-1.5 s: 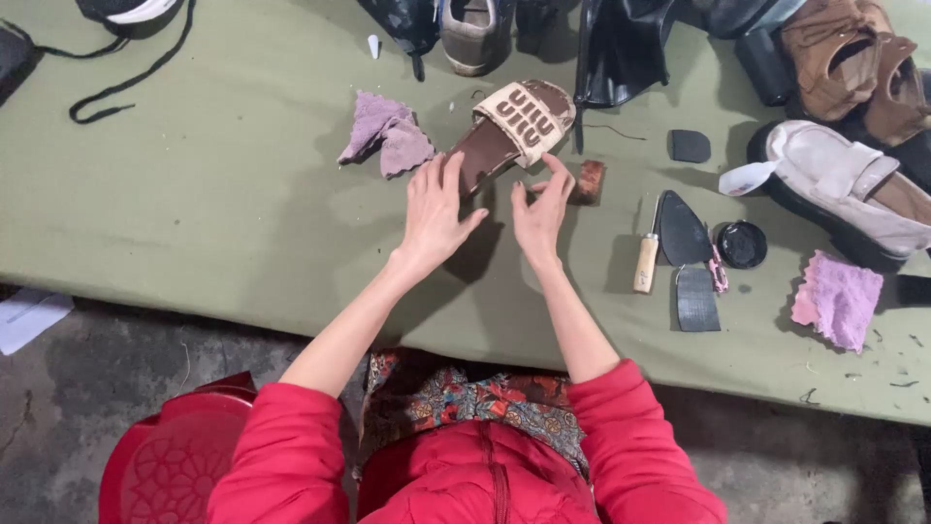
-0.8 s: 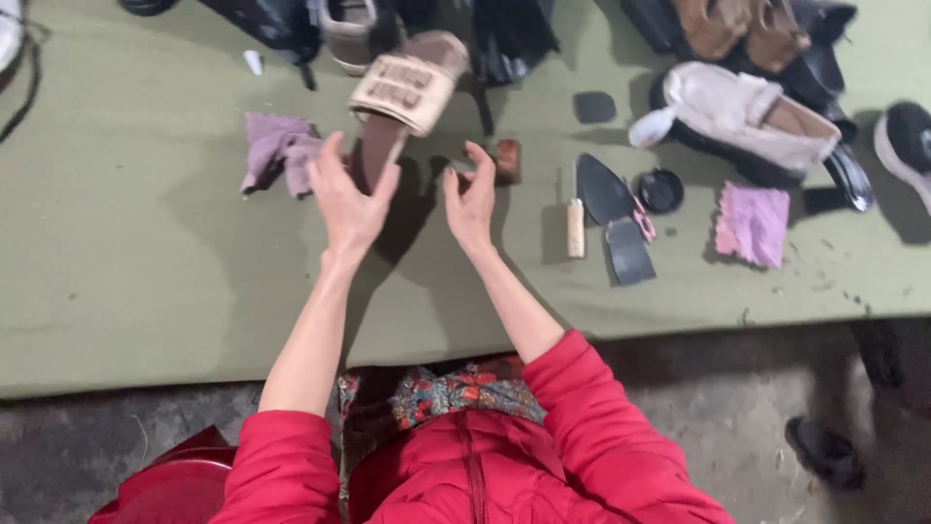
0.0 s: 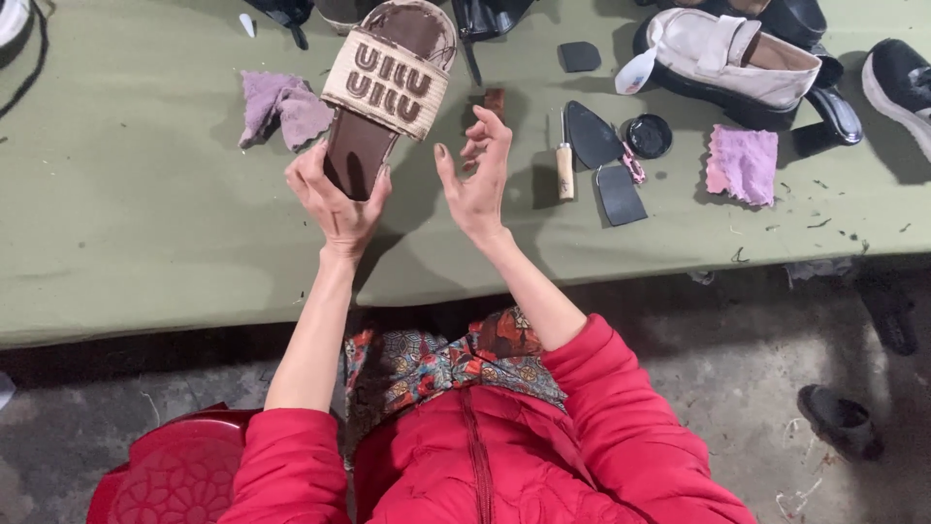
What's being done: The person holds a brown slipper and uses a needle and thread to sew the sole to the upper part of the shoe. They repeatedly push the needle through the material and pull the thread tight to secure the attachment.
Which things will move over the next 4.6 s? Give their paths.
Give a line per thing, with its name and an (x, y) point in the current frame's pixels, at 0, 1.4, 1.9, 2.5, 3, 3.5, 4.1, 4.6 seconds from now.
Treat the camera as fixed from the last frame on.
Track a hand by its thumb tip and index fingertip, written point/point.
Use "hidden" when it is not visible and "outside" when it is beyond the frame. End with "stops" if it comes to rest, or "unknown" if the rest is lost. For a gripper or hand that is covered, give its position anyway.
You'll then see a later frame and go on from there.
brown slipper with cream strap: (381, 96) (371, 96) (394, 98) (387, 133) (380, 153) (383, 164) (388, 154) (409, 143)
brown thread: hidden hidden (503, 33) (477, 123) (459, 183) (465, 198) (488, 170) (495, 161)
left hand: (386, 167)/(323, 145) (374, 164)/(307, 142) (378, 162)/(336, 149) (331, 146)/(336, 115) (330, 156)/(320, 124) (341, 166)/(317, 163) (379, 173)/(369, 166) (411, 148)/(416, 153)
right hand: (439, 147)/(480, 109) (464, 52)/(464, 5) outside/(517, 11) (511, 83)/(497, 84) (487, 190)/(482, 203) (488, 200)/(478, 212) (498, 171)/(490, 176) (506, 160)/(494, 164)

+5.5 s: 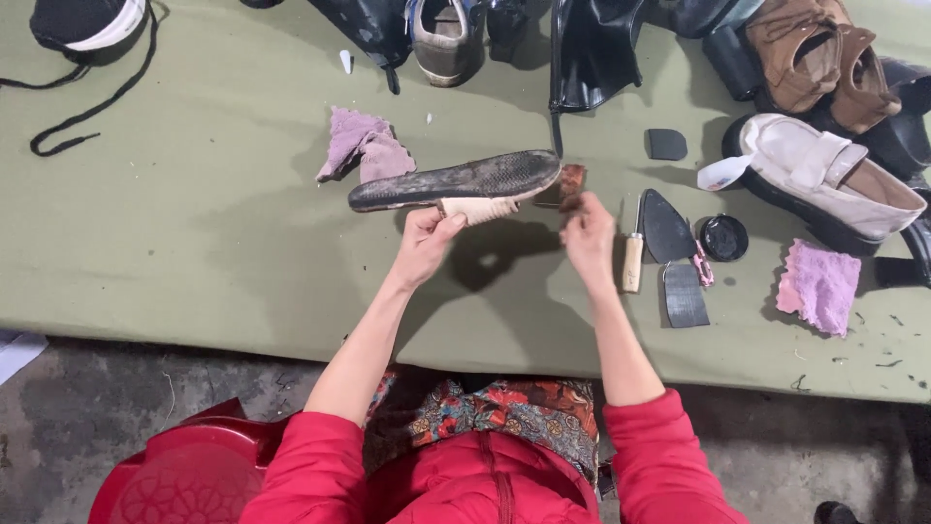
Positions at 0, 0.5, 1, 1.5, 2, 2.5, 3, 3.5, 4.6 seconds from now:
brown slipper with cream strap: (458, 185) (455, 184) (438, 187) (444, 187) (454, 190) (453, 192) (449, 186) (454, 193) (459, 166)
brown thread: (550, 205) hidden hidden hidden (516, 155) (483, 134) (466, 116) (529, 221) hidden
left hand: (466, 212)/(470, 224) (454, 224)/(460, 232) (482, 236)/(476, 229) (475, 230)/(482, 223) (468, 213)/(449, 233) (458, 193)/(474, 195) (457, 183)/(471, 171) (465, 188)/(469, 168) (444, 142)/(475, 154)
right hand: (578, 222)/(560, 210) (568, 201)/(579, 173) (489, 197)/(494, 186) (523, 180)/(517, 183) (537, 112)/(529, 90) (487, 53)/(482, 26) (451, 5)/(447, 15) outside/(449, 13) (504, 186)/(510, 172)

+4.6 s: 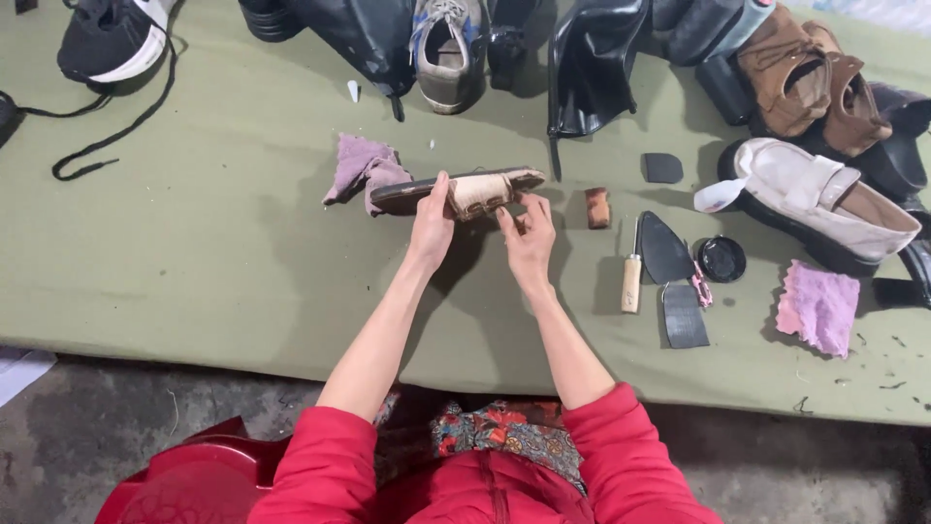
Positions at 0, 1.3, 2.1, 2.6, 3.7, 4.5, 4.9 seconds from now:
brown slipper with cream strap: (461, 192) (464, 188) (461, 184) (465, 190) (445, 179) (451, 188) (453, 192)
wooden-handled awl: (631, 274) (631, 274) (631, 274) (631, 274) (631, 274) (653, 270) (551, 253)
brown thread: hidden hidden (475, 207) (492, 240) (498, 229) (494, 231) (490, 238)
left hand: (447, 170)/(476, 181) (460, 187)/(471, 198) (417, 168)/(432, 166) (431, 177)/(450, 173) (451, 180)/(467, 181) (461, 190)/(473, 196) (441, 167)/(450, 173)
right hand: (506, 211)/(512, 197) (521, 207)/(518, 199) (499, 208)/(489, 204) (525, 210)/(522, 218) (530, 232)/(522, 215) (648, 293)/(658, 249) (553, 270)/(544, 229)

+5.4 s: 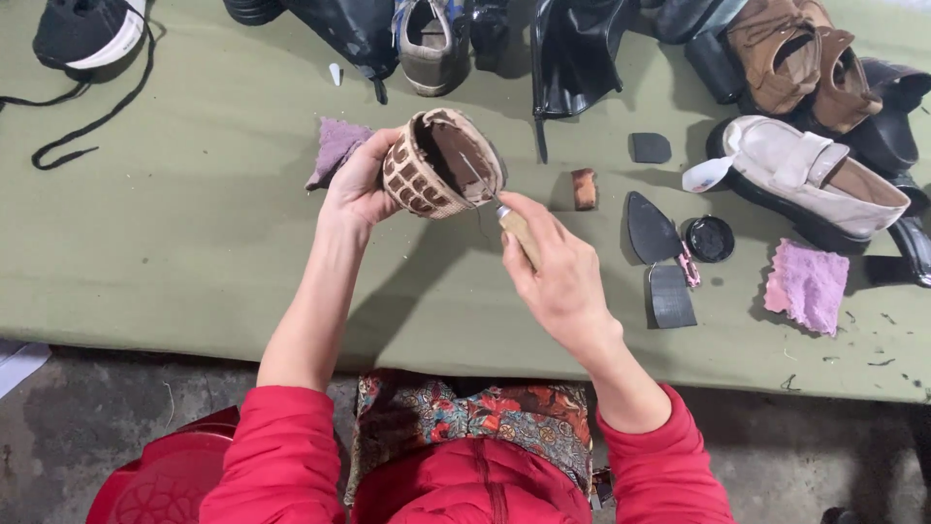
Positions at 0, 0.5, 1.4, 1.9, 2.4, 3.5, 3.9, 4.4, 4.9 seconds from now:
brown slipper with cream strap: (442, 163) (438, 170) (435, 160) (436, 165) (460, 158) (461, 204) (457, 209) (455, 212) (463, 209)
wooden-handled awl: (509, 223) (495, 224) (469, 191) (468, 201) (520, 208) (535, 224) (527, 229) stops
brown thread: (482, 224) (472, 225) hidden hidden hidden (443, 174) stops
left hand: (403, 130)/(415, 137) (410, 140)/(424, 146) (406, 139)/(429, 138) (409, 141)/(425, 138) (411, 130)/(434, 132) (462, 205)/(471, 218) (458, 205)/(467, 222) (464, 201)/(470, 218) (469, 201)/(478, 216)
right hand: (511, 236)/(502, 198) (501, 240)/(484, 203) (475, 211)/(464, 172) (479, 220)/(484, 145) (516, 224)/(521, 169) (539, 239)/(530, 213) (517, 238)/(520, 217) (513, 243)/(518, 239) (517, 241)/(525, 236)

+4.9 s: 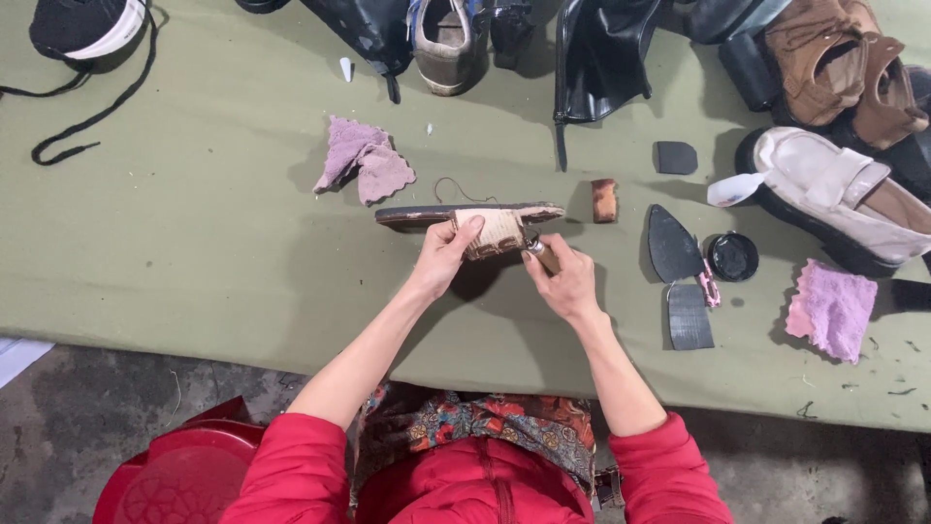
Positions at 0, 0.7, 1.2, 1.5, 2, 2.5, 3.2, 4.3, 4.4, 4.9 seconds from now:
left hand: (481, 216)/(490, 232) (448, 244)/(459, 251) (450, 229)/(465, 215) (460, 233)/(480, 226) (461, 245)/(478, 234) (461, 238)/(481, 233) (475, 237)/(477, 231) (483, 236)/(481, 228) (480, 235)/(478, 226) (473, 219)/(479, 214)
right hand: (530, 255)/(537, 251) (526, 254)/(535, 254) (527, 256)/(534, 256) (525, 259)/(534, 257) (530, 264)/(533, 262) (526, 271)/(532, 277) (526, 270)/(537, 283) (521, 264)/(531, 278) (521, 262)/(528, 278) (520, 254)/(525, 268)

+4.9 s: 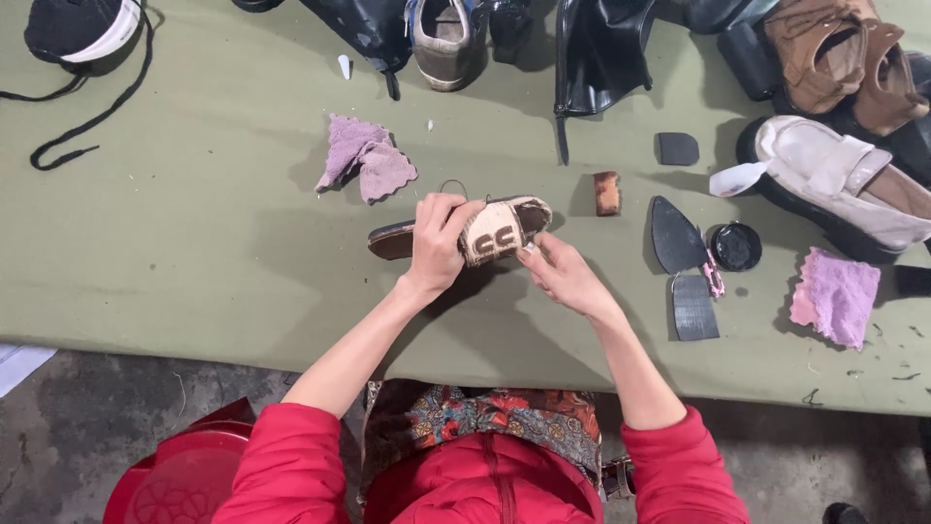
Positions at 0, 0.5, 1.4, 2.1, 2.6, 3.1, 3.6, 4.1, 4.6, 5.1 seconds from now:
left hand: (474, 214)/(480, 208) (478, 215)/(480, 212) (462, 218)/(484, 212) (471, 235)/(487, 231) (476, 234)/(486, 229) (484, 224)/(488, 223) (487, 222)/(489, 219) (484, 218)/(486, 218) (483, 225)/(485, 224) (482, 226)/(484, 226)
right hand: (522, 248)/(527, 262) (523, 268)/(528, 255) (535, 249)/(542, 232) (539, 256)/(541, 241) (538, 263)/(535, 246) (527, 263)/(523, 247) (524, 261)/(533, 240) (522, 262)/(532, 246) (526, 259)/(537, 245) (526, 258)/(528, 244)

